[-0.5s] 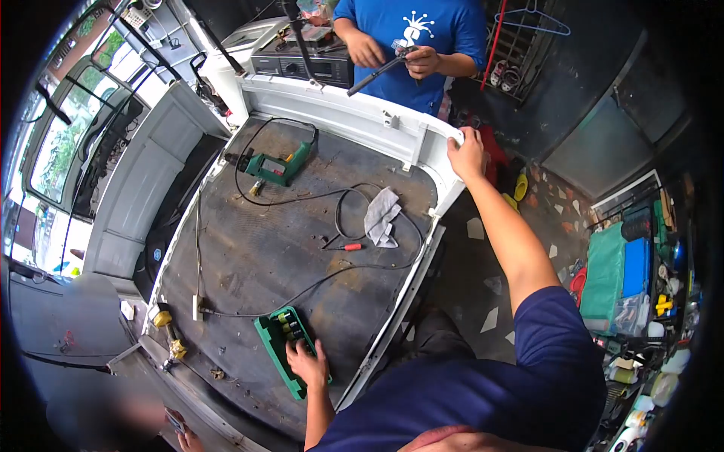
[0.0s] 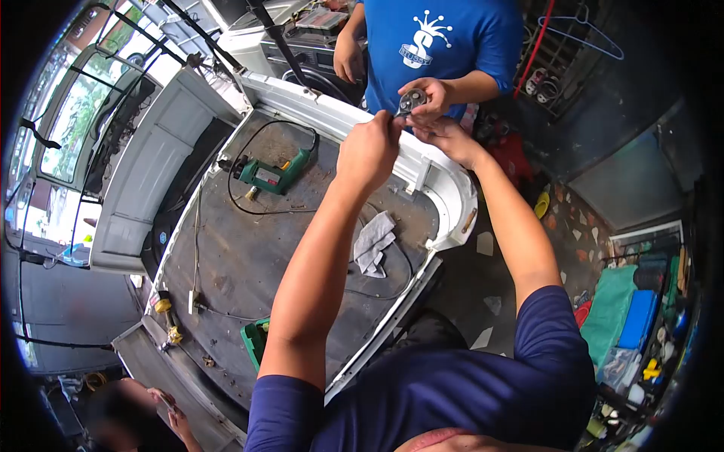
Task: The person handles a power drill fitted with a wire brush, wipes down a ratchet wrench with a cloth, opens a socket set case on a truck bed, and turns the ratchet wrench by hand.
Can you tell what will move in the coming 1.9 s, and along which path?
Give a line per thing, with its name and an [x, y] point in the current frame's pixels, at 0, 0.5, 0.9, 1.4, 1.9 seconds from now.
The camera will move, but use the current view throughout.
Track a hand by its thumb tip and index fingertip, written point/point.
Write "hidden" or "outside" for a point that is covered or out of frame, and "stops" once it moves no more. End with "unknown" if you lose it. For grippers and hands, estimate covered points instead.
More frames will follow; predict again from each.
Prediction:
ratchet wrench with black handle: [409, 104] [351, 236] [317, 318] [314, 351] [321, 356]
left hand: [401, 131]/[385, 125] [350, 263]/[345, 262] [325, 333]/[301, 326] [312, 368]/[301, 360] [307, 361]/[315, 354]
right hand: [416, 135]/[409, 124] [349, 235]/[358, 234] [323, 308]/[336, 303] [332, 352]/[327, 334] [336, 362]/[330, 345]

